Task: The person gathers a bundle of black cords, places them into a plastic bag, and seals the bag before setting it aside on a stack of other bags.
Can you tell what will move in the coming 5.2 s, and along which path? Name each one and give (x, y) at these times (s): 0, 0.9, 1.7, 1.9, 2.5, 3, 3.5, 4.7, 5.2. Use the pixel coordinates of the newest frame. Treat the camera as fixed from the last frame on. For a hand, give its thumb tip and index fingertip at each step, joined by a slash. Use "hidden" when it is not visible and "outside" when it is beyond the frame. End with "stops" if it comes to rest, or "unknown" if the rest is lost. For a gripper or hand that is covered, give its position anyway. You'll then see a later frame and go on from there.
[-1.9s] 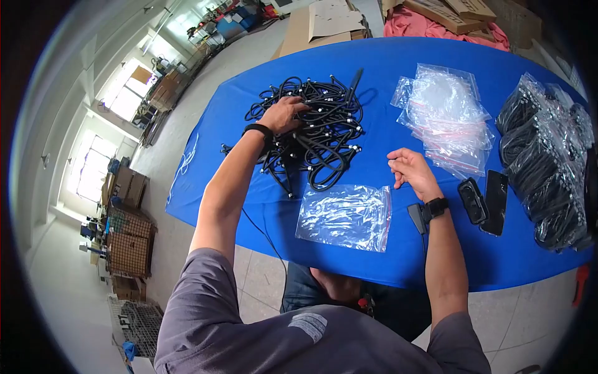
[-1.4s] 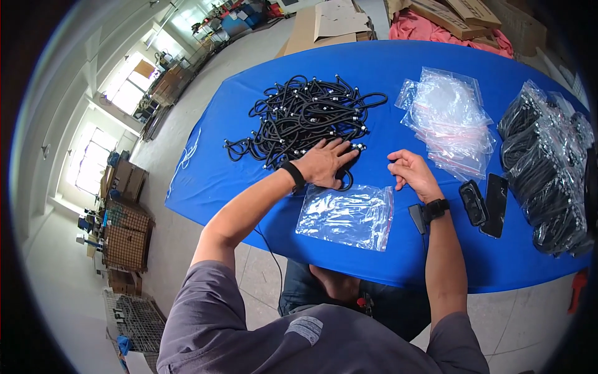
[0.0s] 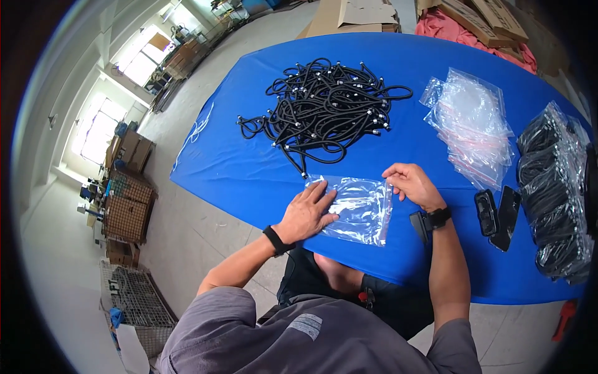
bundle of black cords: (332, 144) (332, 144) (347, 143) (348, 144) (377, 127) (426, 148) (417, 138) (425, 148) (424, 148)
left hand: (335, 212)/(333, 189) (304, 155)/(308, 148) (330, 144)/(332, 124) (326, 143)/(331, 121) (355, 118)/(373, 93) (425, 160)/(424, 119) (420, 132)/(415, 107) (331, 133)/(331, 122) (310, 138)/(312, 134)
right hand: (389, 179)/(385, 177) (396, 166)/(395, 164) (396, 167)/(394, 164) (396, 168)/(394, 164) (414, 146)/(419, 130) (413, 148)/(409, 143) (407, 155)/(410, 132) (414, 150)/(408, 142) (414, 148)/(407, 142)

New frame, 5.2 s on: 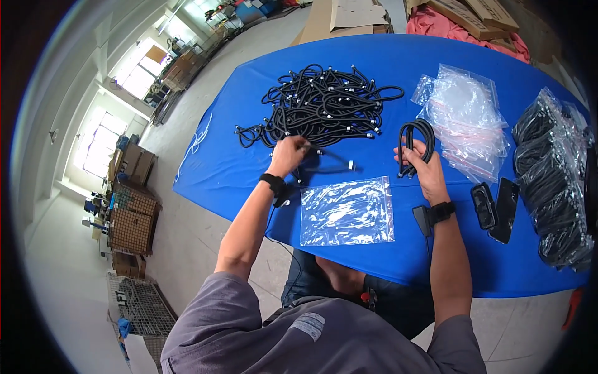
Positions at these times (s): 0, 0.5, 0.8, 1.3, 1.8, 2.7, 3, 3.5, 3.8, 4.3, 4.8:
bundle of black cords: (415, 147) (418, 146) (417, 146) (418, 147) (417, 146) (408, 166) (406, 158) (416, 155) (425, 148) (436, 160) (430, 159)
left hand: (306, 144)/(307, 140) (307, 152)/(307, 152) (282, 162)/(280, 160) (282, 158)/(280, 157) (285, 154)/(280, 153) (378, 126)/(371, 100) (402, 134)/(396, 109) (427, 162)/(424, 122) (422, 154)/(421, 115) (389, 131)/(379, 98) (321, 126)/(327, 114)
right hand: (406, 148)/(399, 142) (407, 149)/(401, 143) (407, 148)/(401, 143) (408, 148)/(402, 142) (408, 149)/(403, 142) (401, 157)/(399, 163) (404, 150)/(401, 153) (410, 150)/(408, 137) (417, 148)/(413, 140) (428, 144)/(422, 143) (425, 142)/(417, 147)

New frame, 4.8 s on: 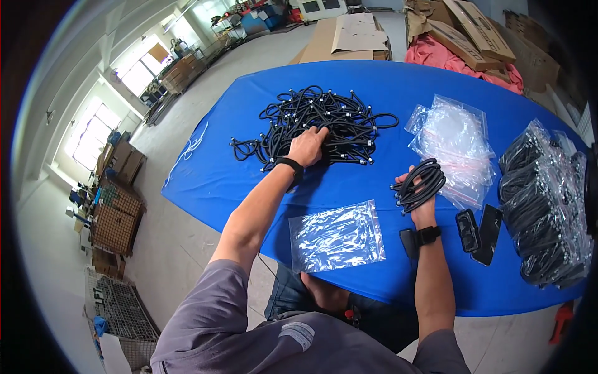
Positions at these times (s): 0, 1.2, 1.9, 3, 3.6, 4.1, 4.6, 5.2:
bundle of black cords: (420, 185) (412, 187) (398, 186) (421, 173) (419, 177) (419, 176) (413, 176) (412, 175)
left hand: (317, 147)/(324, 136) (329, 111)/(327, 98) (408, 162)/(405, 150) (417, 183)/(425, 150) (384, 185)/(383, 146) (290, 161)/(277, 140) (287, 134)/(280, 122) (285, 120)/(284, 106)
right hand: (416, 170)/(407, 174) (411, 172)/(405, 174) (396, 174)/(398, 169) (414, 170)/(412, 160) (416, 170)/(418, 161) (418, 168)/(417, 168) (410, 173)/(410, 170) (408, 170)/(409, 170)

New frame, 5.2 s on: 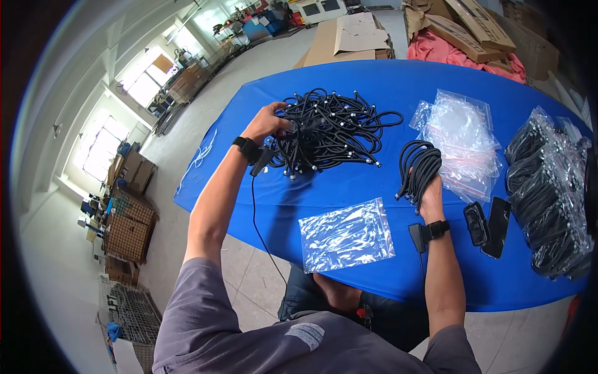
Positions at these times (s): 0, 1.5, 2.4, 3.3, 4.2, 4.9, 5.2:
bundle of black cords: (419, 171) (417, 184) (422, 177) (419, 175) (416, 175) (410, 183) (406, 178)
left hand: (291, 123)/(289, 110) (416, 168)/(421, 149) (395, 166)/(406, 169) (289, 145)/(289, 140) (287, 113)/(287, 109) (372, 141)/(373, 129) (403, 148)/(403, 140)

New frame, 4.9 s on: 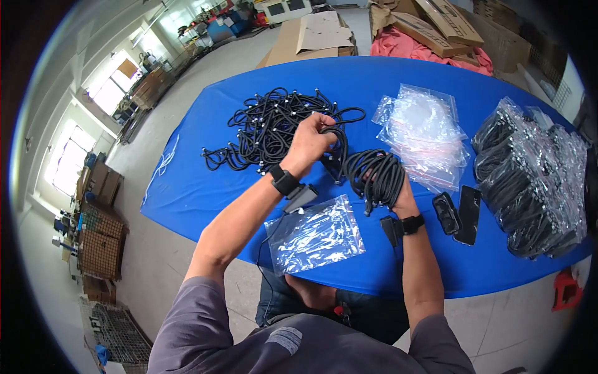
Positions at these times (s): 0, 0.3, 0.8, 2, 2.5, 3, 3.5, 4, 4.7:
bundle of black cords: (376, 178) (371, 174) (379, 176) (379, 164) (370, 162) (393, 180) (397, 187) stops
left hand: (334, 138)/(334, 126) (366, 143)/(366, 135) (367, 142)/(376, 143) (383, 176)/(354, 145) (384, 169)/(344, 136) (398, 191)/(380, 154) (394, 196)/(387, 167) (396, 193)/(384, 165) (404, 194)/(390, 164)
right hand: (383, 166)/(376, 161) (377, 164)/(372, 157) (388, 161)/(378, 156) (388, 161)/(380, 153) (371, 168)/(376, 154) (388, 187)/(396, 172) (390, 206)/(411, 168) (381, 198)/(416, 162) (419, 183)/(413, 166)

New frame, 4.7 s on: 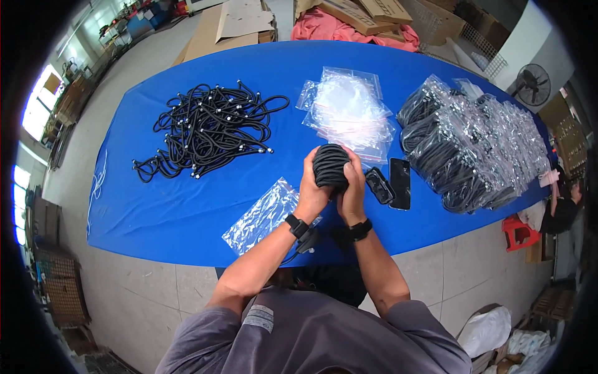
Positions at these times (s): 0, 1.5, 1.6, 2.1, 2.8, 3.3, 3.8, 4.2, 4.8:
clear plastic zip bag: (269, 221) (269, 221) (269, 221) (269, 221) (269, 221) (269, 221) (276, 222) (250, 204) (243, 202)
bundle of black cords: (331, 168) (304, 173) (303, 174) (298, 176) (309, 190) (310, 192) (338, 194) (332, 201) (326, 208)
left hand: (335, 175)/(318, 149) (308, 179)/(303, 162) (304, 173)/(296, 158) (285, 159)/(277, 140) (302, 165)/(300, 156) (300, 158)/(301, 158) (300, 252)/(286, 219) (245, 226)/(253, 203) (287, 200)/(275, 198)
right hand: (348, 165)/(340, 149) (308, 203)/(317, 164) (307, 204)/(316, 164) (300, 208)/(311, 169) (320, 217)/(311, 187) (318, 218)/(308, 172) (348, 217)/(339, 178) (342, 224)/(333, 186) (334, 230)/(327, 196)

